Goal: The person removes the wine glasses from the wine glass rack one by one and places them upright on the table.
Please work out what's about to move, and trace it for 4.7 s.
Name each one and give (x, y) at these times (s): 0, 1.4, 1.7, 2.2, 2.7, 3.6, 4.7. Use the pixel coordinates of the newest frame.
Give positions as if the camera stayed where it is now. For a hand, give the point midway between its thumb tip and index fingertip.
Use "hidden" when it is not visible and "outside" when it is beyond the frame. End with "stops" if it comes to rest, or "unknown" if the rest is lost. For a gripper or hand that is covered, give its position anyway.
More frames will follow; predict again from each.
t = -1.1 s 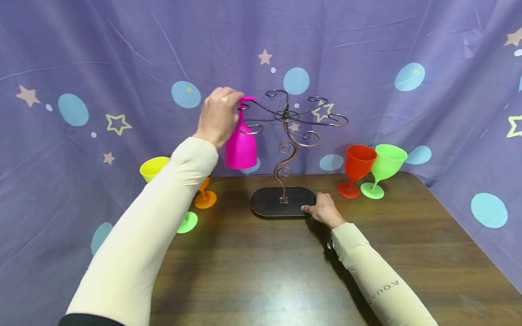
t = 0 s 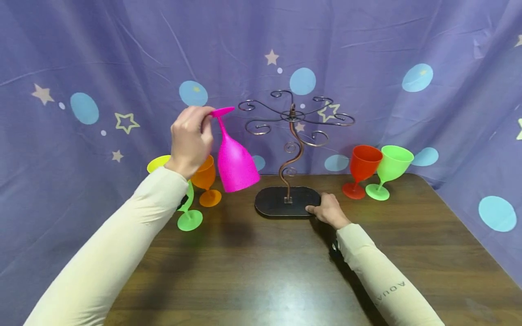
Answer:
pink plastic wine glass: (234, 158) (274, 218) (282, 217) (312, 202) (351, 188) (382, 184) (385, 184)
left hand: (207, 112) (242, 202) (248, 206) (256, 204) (251, 202) stops
right hand: (307, 204) (277, 244) (284, 241) (313, 222) (349, 200) (381, 188) (384, 182)

